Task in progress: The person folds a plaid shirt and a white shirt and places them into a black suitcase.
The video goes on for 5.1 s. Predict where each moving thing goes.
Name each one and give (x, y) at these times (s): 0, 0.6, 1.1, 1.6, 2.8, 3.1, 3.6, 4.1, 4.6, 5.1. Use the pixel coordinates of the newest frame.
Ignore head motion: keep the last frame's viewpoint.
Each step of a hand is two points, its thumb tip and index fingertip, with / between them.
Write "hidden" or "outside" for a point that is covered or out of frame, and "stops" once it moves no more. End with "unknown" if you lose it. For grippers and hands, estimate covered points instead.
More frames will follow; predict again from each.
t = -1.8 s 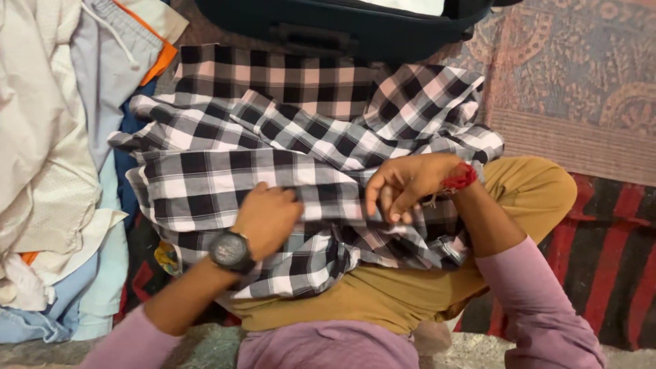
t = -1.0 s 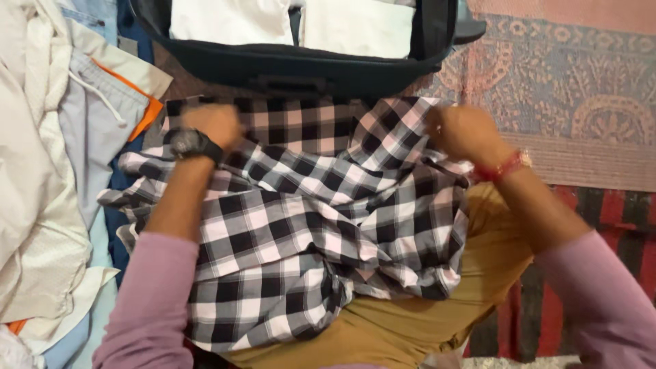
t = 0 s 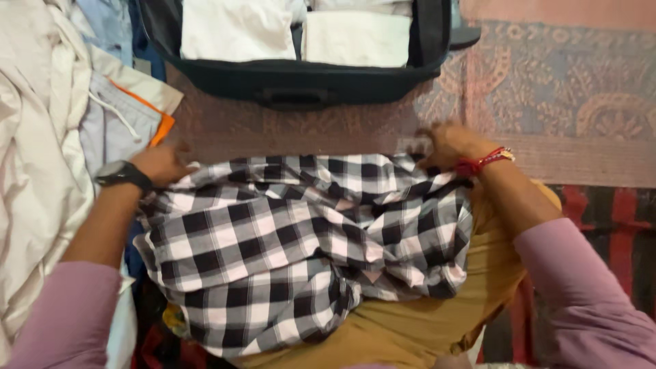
black and white plaid shirt: (302, 236) (307, 178) (310, 180) (292, 178) (292, 182) (292, 185) (283, 182) (291, 179) (282, 179) (288, 182)
left hand: (195, 165)/(187, 159) (205, 96)/(195, 88) (197, 118)/(188, 122) (427, 225)/(430, 201) (445, 135)/(431, 106) (417, 109)/(419, 120) (387, 98)/(390, 102) (415, 118)/(377, 116) (397, 143)/(390, 136) (396, 142)/(403, 145)
right hand: (417, 168)/(415, 131) (437, 97)/(451, 90) (463, 124)/(479, 100) (470, 120)/(474, 126) (454, 121)/(459, 125) (450, 115)/(459, 130) (463, 124)/(462, 123) (470, 115)/(471, 88) (459, 121)/(466, 92) (479, 105)/(466, 100)

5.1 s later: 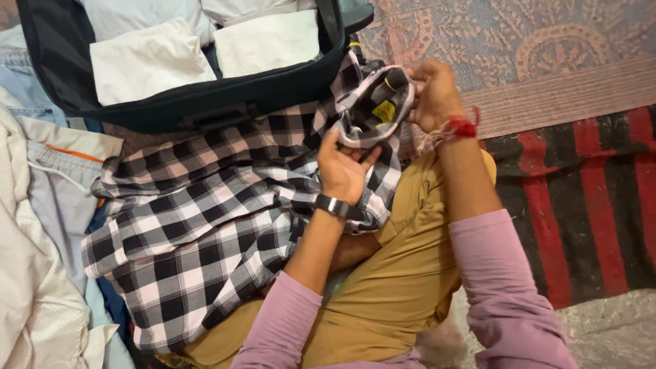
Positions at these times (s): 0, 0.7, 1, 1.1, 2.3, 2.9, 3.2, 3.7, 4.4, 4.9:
black and white plaid shirt: (246, 200) (248, 198) (250, 199) (251, 199) (262, 196) (267, 205) (266, 210) (267, 218) (269, 220) (263, 223)
left hand: (340, 134)/(350, 134) (365, 144)/(354, 144) (368, 140)/(358, 140) (373, 140)/(364, 137) (302, 261)/(303, 252) (330, 271)/(325, 252) (347, 294)/(347, 276) (165, 218)/(165, 213) (168, 229)/(160, 212) (127, 231)/(131, 227)
right hand: (413, 75)/(400, 73) (406, 88)/(404, 79) (424, 75)/(423, 68) (433, 63)/(429, 58) (426, 94)/(433, 90) (370, 194)/(364, 180) (409, 167)/(413, 163) (379, 211)/(376, 191) (352, 178)/(353, 155) (318, 184)/(319, 173)

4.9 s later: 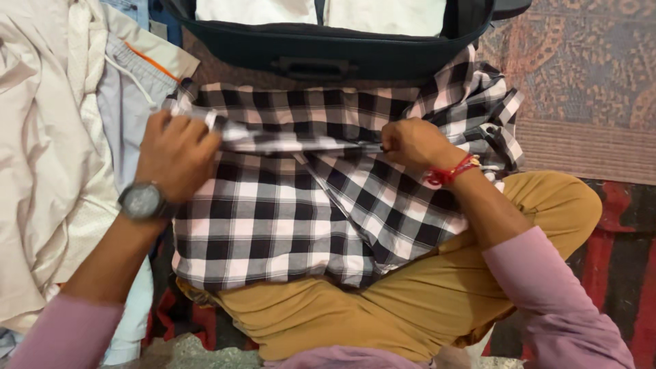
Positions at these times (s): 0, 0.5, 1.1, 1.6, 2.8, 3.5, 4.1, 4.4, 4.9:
black and white plaid shirt: (328, 179) (322, 180) (326, 179) (329, 176) (327, 172) (334, 169) (330, 127) (336, 128) (341, 122)
left hand: (206, 146)/(210, 143) (228, 135)/(220, 130) (206, 94)/(206, 85) (211, 90)/(204, 85) (267, 126)/(266, 107) (211, 267)/(209, 253) (207, 74)/(212, 71) (213, 69)/(204, 60) (207, 92)/(191, 91)
right hand: (387, 158)/(391, 148) (459, 79)/(455, 67) (489, 106)/(492, 106) (486, 102)/(493, 109) (481, 136)/(485, 128) (490, 220)/(480, 201) (467, 98)/(469, 96) (467, 100)/(470, 103) (474, 103)/(486, 79)

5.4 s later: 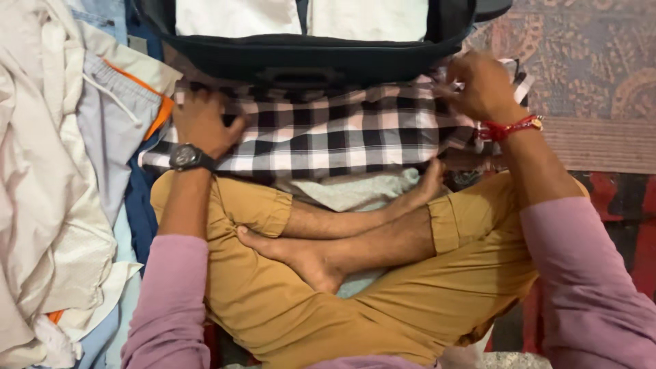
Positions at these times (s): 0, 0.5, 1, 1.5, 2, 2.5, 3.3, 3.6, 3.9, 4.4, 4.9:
black and white plaid shirt: (328, 131) (326, 136) (345, 127) (359, 135) (362, 125) (352, 132) (392, 132) (386, 135) (371, 133) (356, 133) (316, 134)
left hand: (243, 116)/(221, 93) (220, 121)/(180, 101) (170, 142)/(172, 139) (242, 160)/(232, 134) (261, 120)/(233, 115) (262, 173)/(241, 141) (334, 132)/(313, 113) (336, 141)/(312, 135) (311, 138)/(295, 133) (310, 167)/(309, 153) (295, 205)/(289, 194)
right hand: (438, 94)/(453, 82) (366, 158)/(357, 121) (277, 138)/(286, 102) (288, 124)/(273, 120) (369, 86)/(359, 90) (300, 154)/(300, 120) (471, 91)/(481, 95) (472, 108)/(492, 106) (465, 98)/(474, 85) (419, 116)/(422, 106) (308, 168)/(304, 158)

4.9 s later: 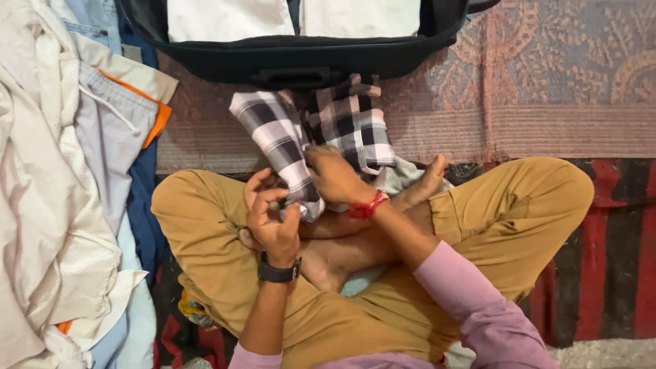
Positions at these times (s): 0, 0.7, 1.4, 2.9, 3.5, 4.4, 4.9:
black and white plaid shirt: (313, 133) (353, 132) (344, 190) outside outside outside outside
left hand: (293, 204)/(286, 193) (307, 124)/(276, 106) (311, 158)/(309, 140) unknown
right hand: (305, 168)/(301, 157) (383, 137)/(392, 110) (361, 143)/(362, 127) outside outside outside (321, 113)/(323, 87)

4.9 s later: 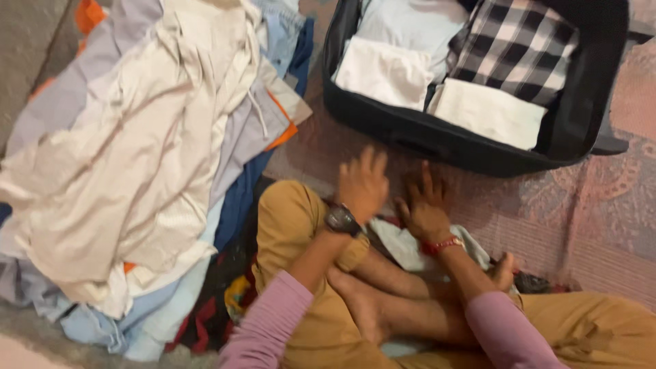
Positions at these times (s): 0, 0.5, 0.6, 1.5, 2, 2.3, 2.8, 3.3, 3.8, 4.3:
white collared shirt: (118, 159) (108, 169) (123, 176) (319, 212) (307, 216) (306, 235) (300, 230) (373, 217) (354, 239) (326, 237)
left hand: (381, 179)/(379, 161) (168, 100)/(164, 104) (226, 107)/(224, 107) (358, 255)/(360, 226) (387, 273)/(383, 266) (396, 288)/(393, 289) (396, 291)/(387, 283) (380, 160)/(354, 145) (395, 156)/(388, 155) (401, 221)/(389, 224)
right hand: (397, 197)/(406, 174) (397, 197)/(405, 173) (396, 198)/(404, 174) (451, 192)/(451, 188) (397, 200)/(439, 180) (418, 182)/(424, 191) (379, 191)/(387, 190) (562, 169)/(531, 162) (466, 208)/(476, 181) (446, 226)/(448, 198)

